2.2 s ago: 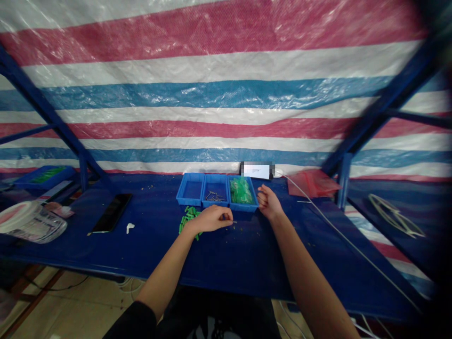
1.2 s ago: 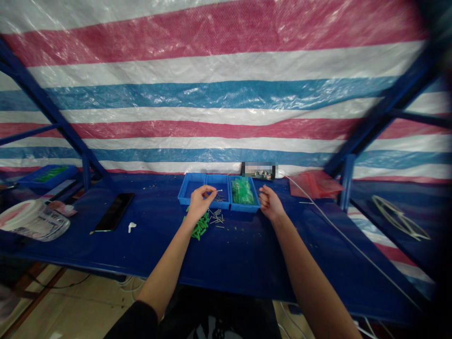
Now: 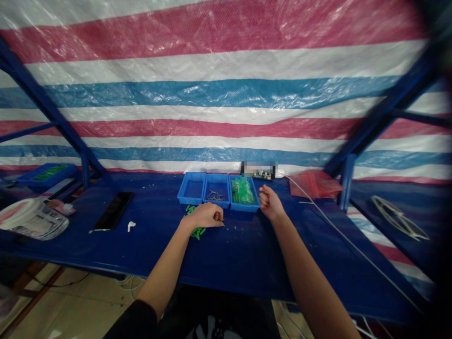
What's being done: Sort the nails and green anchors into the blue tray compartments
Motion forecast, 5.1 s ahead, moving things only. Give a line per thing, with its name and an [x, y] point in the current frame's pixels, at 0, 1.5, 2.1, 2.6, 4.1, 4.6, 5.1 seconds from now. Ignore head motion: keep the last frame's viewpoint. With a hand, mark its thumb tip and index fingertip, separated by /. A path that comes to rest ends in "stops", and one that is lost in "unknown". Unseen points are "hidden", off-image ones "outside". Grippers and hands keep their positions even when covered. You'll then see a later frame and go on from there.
thin silver nail: [222, 225] [222, 194] hidden hidden hidden hidden hidden
thin silver nail: hidden hidden hidden hidden hidden [225, 209] [214, 189]
left hand: [223, 226]/[221, 222] [220, 195]/[221, 193] [213, 194]/[214, 191] [224, 217]/[225, 212] [221, 223]/[220, 222] [225, 207]/[224, 209] [209, 184]/[210, 187]

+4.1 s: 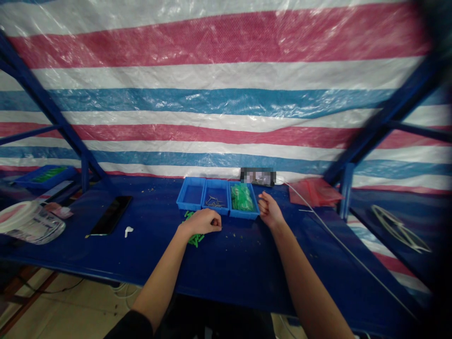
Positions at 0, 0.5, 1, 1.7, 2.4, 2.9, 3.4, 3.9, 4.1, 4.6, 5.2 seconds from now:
thin silver nail: hidden [224, 216] [213, 195] hidden hidden hidden hidden hidden hidden hidden hidden
thin silver nail: hidden hidden hidden hidden hidden hidden hidden hidden hidden [226, 227] [222, 202]
left hand: [220, 229]/[219, 229] [224, 214]/[224, 216] [209, 190]/[209, 193] [222, 209]/[223, 207] [222, 229]/[223, 228] [217, 224]/[223, 223] [220, 225]/[222, 223] [220, 223]/[221, 225] [222, 226]/[221, 226] [223, 229]/[222, 228] [220, 206]/[219, 207]

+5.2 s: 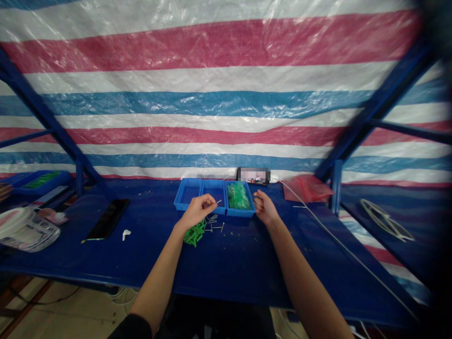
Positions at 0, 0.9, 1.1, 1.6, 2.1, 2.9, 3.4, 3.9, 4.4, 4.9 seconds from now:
thin silver nail: [222, 227] hidden hidden [223, 224] [226, 227] [216, 197] hidden hidden hidden hidden
left hand: [217, 205]/[215, 206] [225, 225]/[222, 224] [224, 234]/[219, 232] [218, 230]/[218, 231] [219, 227]/[220, 228] [211, 199]/[211, 202] [218, 215]/[216, 214] [215, 228]/[215, 226] [213, 226]/[213, 227] [222, 226]/[221, 226]

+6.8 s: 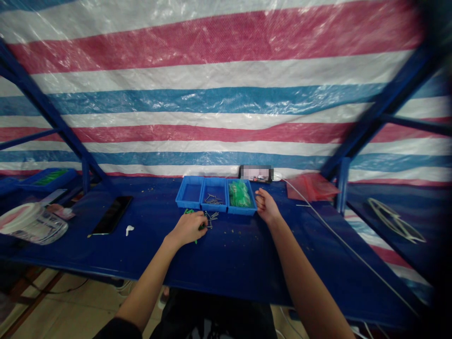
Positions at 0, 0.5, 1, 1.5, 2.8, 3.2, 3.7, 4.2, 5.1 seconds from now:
thin silver nail: hidden [210, 225] [214, 190] [211, 189] hidden hidden hidden hidden hidden
thin silver nail: hidden hidden hidden hidden hidden hidden [217, 224] [220, 225] [214, 200]
left hand: [206, 228]/[205, 227] [208, 223]/[208, 224] [213, 194]/[213, 195] [209, 193]/[210, 192] [207, 226]/[216, 224] [212, 224]/[220, 224] [212, 224]/[213, 224] [215, 224]/[214, 225] [211, 203]/[212, 201]

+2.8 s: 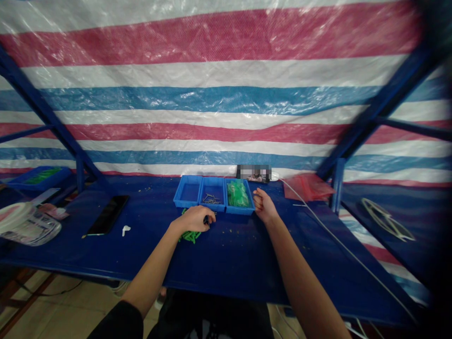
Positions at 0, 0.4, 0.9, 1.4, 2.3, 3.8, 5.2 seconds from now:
thin silver nail: hidden hidden [215, 224] [218, 224] [212, 200] hidden hidden
left hand: [206, 225]/[215, 224] [211, 224]/[218, 223] [210, 224]/[211, 224] [214, 224]/[213, 225] [209, 202]/[210, 201] [208, 222]/[209, 223] [210, 224]/[210, 224]

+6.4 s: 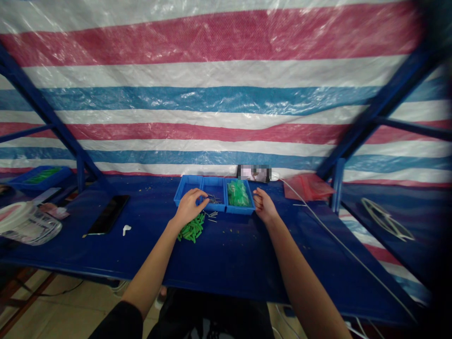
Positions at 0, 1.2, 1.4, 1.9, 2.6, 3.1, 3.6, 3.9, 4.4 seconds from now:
left hand: [208, 199]/[208, 198] [205, 218]/[204, 217] [205, 217]/[204, 217] [209, 215]/[208, 214] [206, 216]/[209, 218] [210, 215]/[214, 212] [211, 215]/[213, 214] [213, 216]/[213, 216] [217, 221]/[218, 221]

